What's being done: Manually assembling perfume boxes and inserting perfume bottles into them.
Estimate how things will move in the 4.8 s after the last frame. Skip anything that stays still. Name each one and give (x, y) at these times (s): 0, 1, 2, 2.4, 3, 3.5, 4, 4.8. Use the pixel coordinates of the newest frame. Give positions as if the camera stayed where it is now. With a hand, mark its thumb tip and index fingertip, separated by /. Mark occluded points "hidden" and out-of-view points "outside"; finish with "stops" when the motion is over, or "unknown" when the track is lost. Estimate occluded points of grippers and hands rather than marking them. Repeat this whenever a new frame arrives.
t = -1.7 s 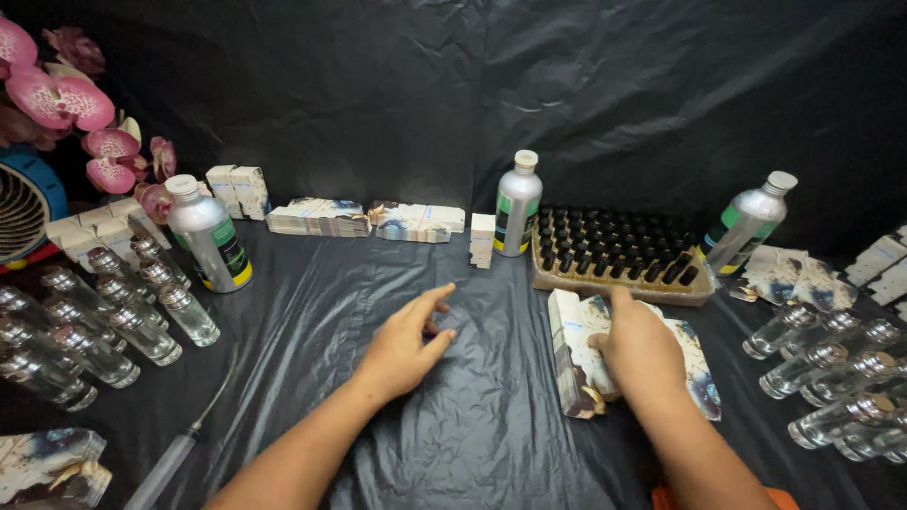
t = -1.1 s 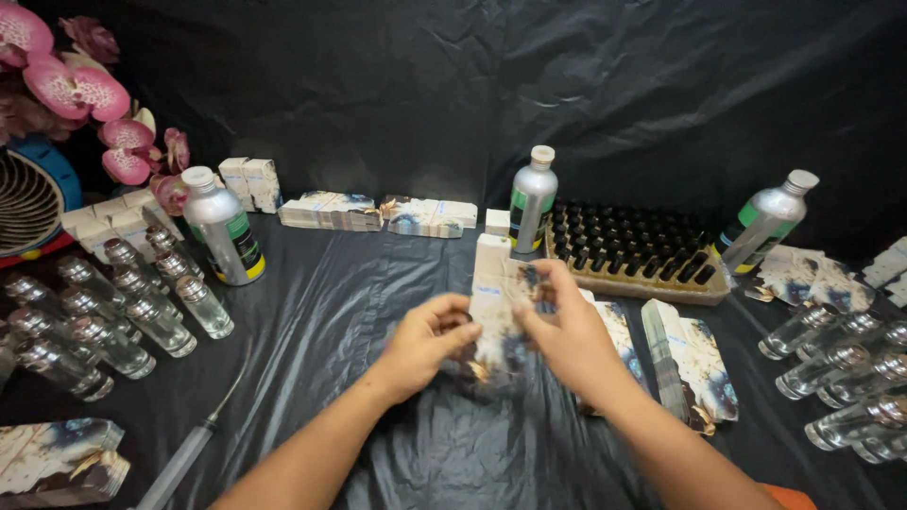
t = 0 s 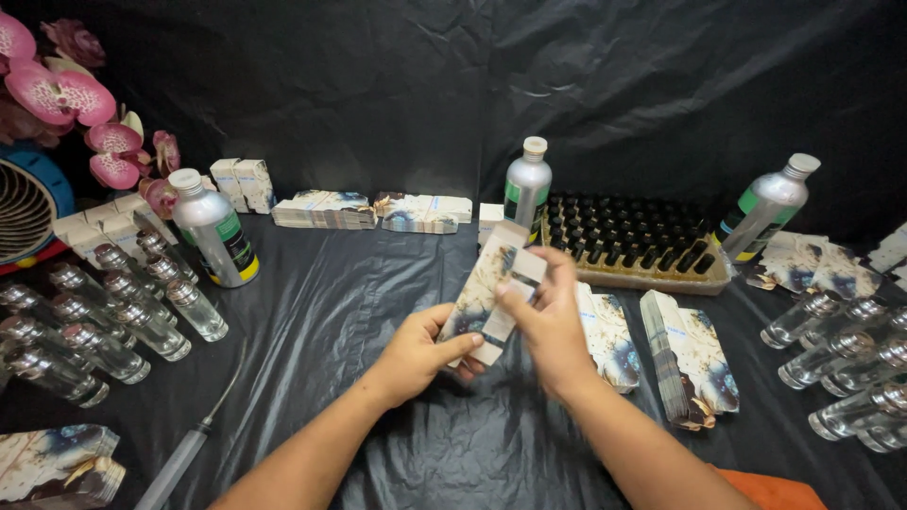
marbled cardboard perfume box: (492, 299) (491, 317) (488, 305) (491, 318) (489, 317) (460, 287) (444, 310) (445, 308)
left hand: (484, 340)/(483, 332) (494, 359)/(493, 353) (488, 338)/(486, 342) (494, 351)/(490, 354) (489, 352)/(489, 350) (433, 288)/(423, 286) (432, 290)/(420, 292) (441, 291)/(433, 291)
right hand: (497, 287)/(529, 256) (501, 296)/(498, 283) (481, 312)/(479, 301) (507, 295)/(502, 286) (507, 299)/(505, 288) (488, 303)/(505, 275) (453, 334)/(453, 339) (466, 320)/(454, 332)

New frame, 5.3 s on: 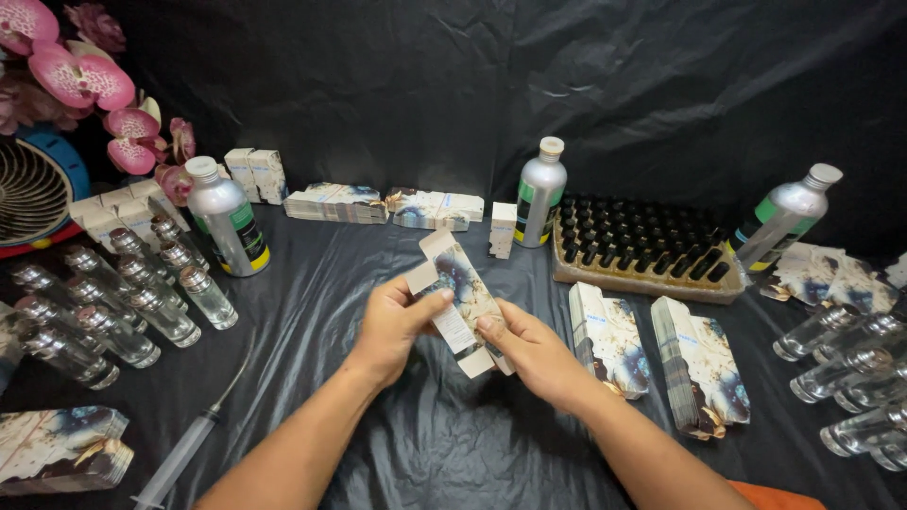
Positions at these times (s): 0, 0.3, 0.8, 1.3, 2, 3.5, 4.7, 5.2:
marbled cardboard perfume box: (458, 302) (456, 304) (462, 300) (459, 305) (472, 318) (502, 377) (495, 370) (489, 362)
left hand: (458, 288)/(448, 289) (451, 285)/(445, 287) (474, 318)/(466, 315) (443, 281)/(438, 287) (468, 303)/(452, 283) (508, 364)/(510, 326) (503, 357)/(506, 321) (495, 349)/(497, 314)
right hand: (482, 318)/(464, 324) (478, 319)/(461, 324) (485, 315)/(466, 315) (478, 319)/(460, 318) (491, 327)/(470, 324) (508, 295)/(507, 293) (506, 297)/(506, 290) (512, 292)/(502, 280)

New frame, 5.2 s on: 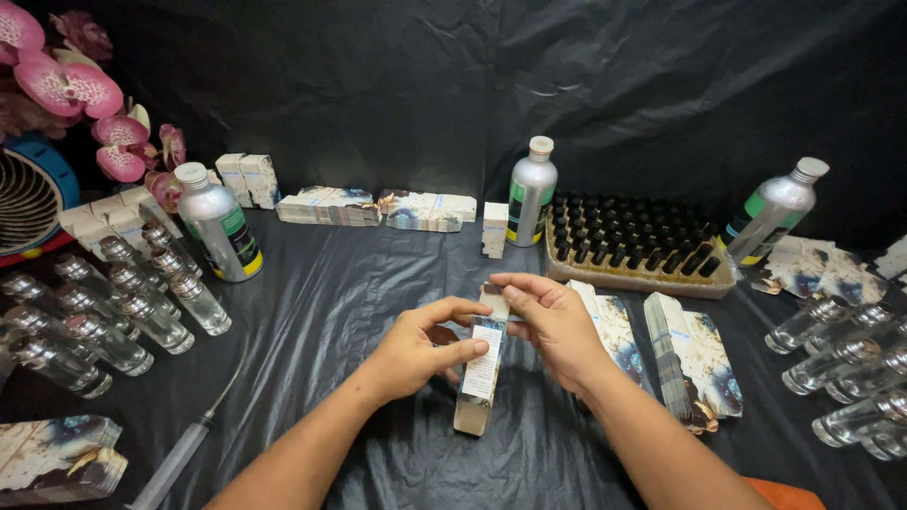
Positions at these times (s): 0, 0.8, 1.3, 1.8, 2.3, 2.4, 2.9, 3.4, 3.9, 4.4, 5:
marbled cardboard perfume box: (482, 361) (491, 370) (493, 371) (488, 368) (484, 364) (484, 364) (481, 358) (477, 356) (474, 353) (473, 353) (465, 315)
left hand: (487, 348)/(489, 313) (494, 357)/(497, 321) (497, 361)/(502, 325) (492, 355)/(495, 319) (490, 351)/(493, 316) (489, 350)/(492, 315) (486, 345)/(488, 308) (481, 336)/(480, 301) (476, 330)/(471, 301) (473, 324)/(470, 298) (453, 301)/(443, 272)
right hand: (503, 291)/(494, 279) (493, 301)/(494, 288) (494, 301)/(498, 289) (498, 298)/(499, 289) (500, 293)/(494, 282) (502, 292)/(494, 282) (506, 288)/(492, 272) (499, 294)/(489, 288) (499, 295)/(487, 289) (500, 296)/(488, 294) (468, 360)/(480, 275)

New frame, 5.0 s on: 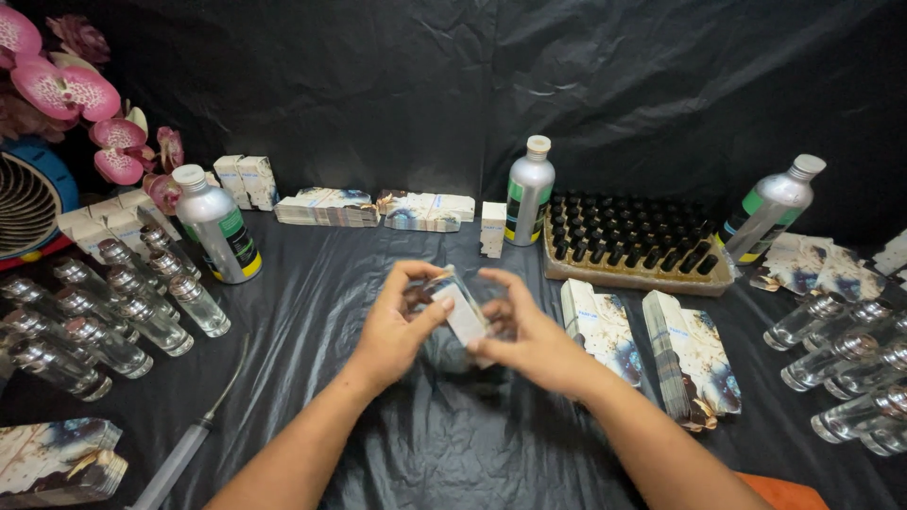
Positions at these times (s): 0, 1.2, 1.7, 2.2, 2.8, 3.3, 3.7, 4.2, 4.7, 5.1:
marbled cardboard perfume box: (462, 315) (485, 341) (497, 367) (494, 364) (495, 365) (487, 354) (493, 364) (496, 365) (492, 362) (488, 354)
left hand: (450, 300)/(440, 272) (488, 358)/(488, 302) (499, 381)/(504, 323) (496, 374)/(501, 319) (498, 372)/(503, 314) (489, 366)/(495, 310) (496, 373)/(502, 317) (498, 375)/(505, 319) (496, 372)/(502, 314) (492, 369)/(498, 311)
right hand: (465, 359)/(477, 275) (481, 320)/(505, 284) (492, 302)/(496, 290) (495, 293)/(489, 278) (492, 294)/(495, 279) (503, 289)/(494, 272) (498, 290)/(495, 280) (495, 295)/(496, 283) (495, 294)/(497, 282) (498, 286)/(495, 273)

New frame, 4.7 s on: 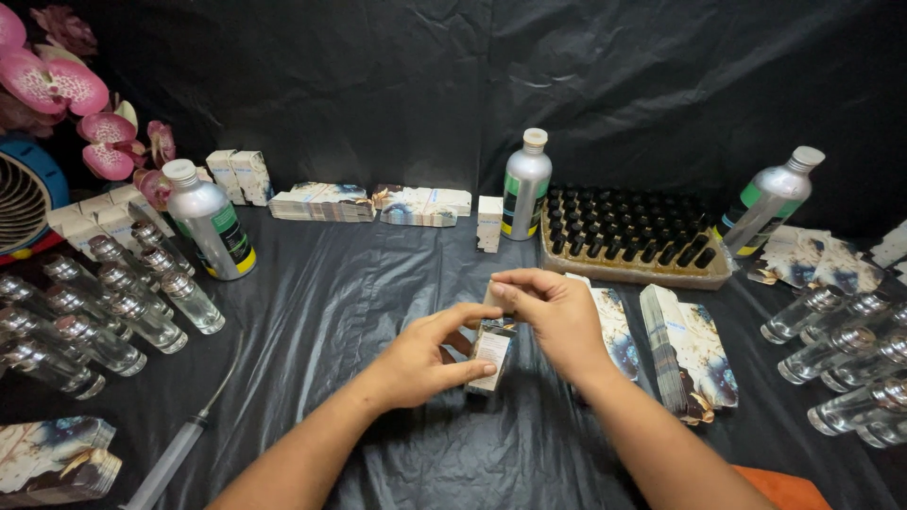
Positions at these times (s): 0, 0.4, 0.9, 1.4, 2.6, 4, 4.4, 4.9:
marbled cardboard perfume box: (489, 358) (484, 350) (480, 347) (473, 344) (477, 325) (463, 318) (469, 319) (472, 325)
small perfume bottle with black cap: hidden hidden hidden hidden hidden (506, 252) (502, 262) (491, 277)
left hand: (493, 368)/(498, 309) (488, 365)/(494, 307) (482, 360)/(487, 302) (478, 360)/(480, 289) (478, 344)/(477, 305) (466, 338)/(460, 291) (473, 341)/(467, 292) (480, 343)/(473, 295)
right hand: (492, 289)/(493, 277) (494, 281)/(492, 269) (505, 279)/(496, 251) (476, 313)/(480, 253) (723, 204)/(718, 190) (522, 226)/(522, 202) (516, 243)/(517, 224) (501, 259)/(505, 240)

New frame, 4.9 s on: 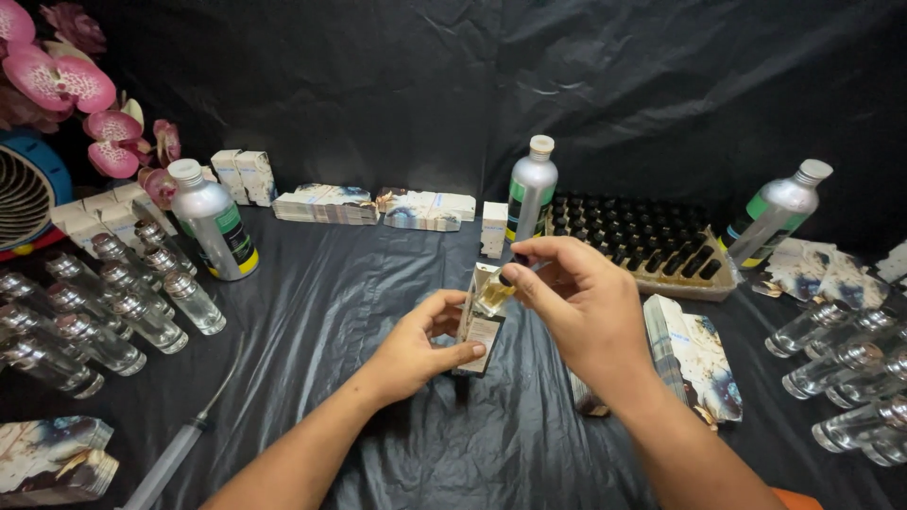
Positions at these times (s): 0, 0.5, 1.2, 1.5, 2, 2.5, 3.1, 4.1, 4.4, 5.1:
marbled cardboard perfume box: (479, 333) (480, 335) (474, 327) (474, 324) (481, 332) (481, 338) (480, 337) (471, 301) (474, 321) (461, 230)
left hand: (487, 351)/(480, 302) (486, 355)/(482, 305) (478, 345)/(468, 298) (481, 342)/(460, 264) (484, 349)/(483, 292) (485, 345)/(474, 290) (481, 347)/(471, 284) (460, 323)/(453, 277) (456, 332)/(450, 295) (457, 235)/(455, 213)
right hand: (512, 269)/(517, 249) (497, 278)/(506, 259) (477, 294)/(487, 274) (487, 322)/(480, 294) (488, 309)/(502, 232) (497, 296)/(483, 284) (491, 315)/(481, 302) (491, 333)/(475, 294) (512, 335)/(471, 302) (518, 357)/(521, 319)

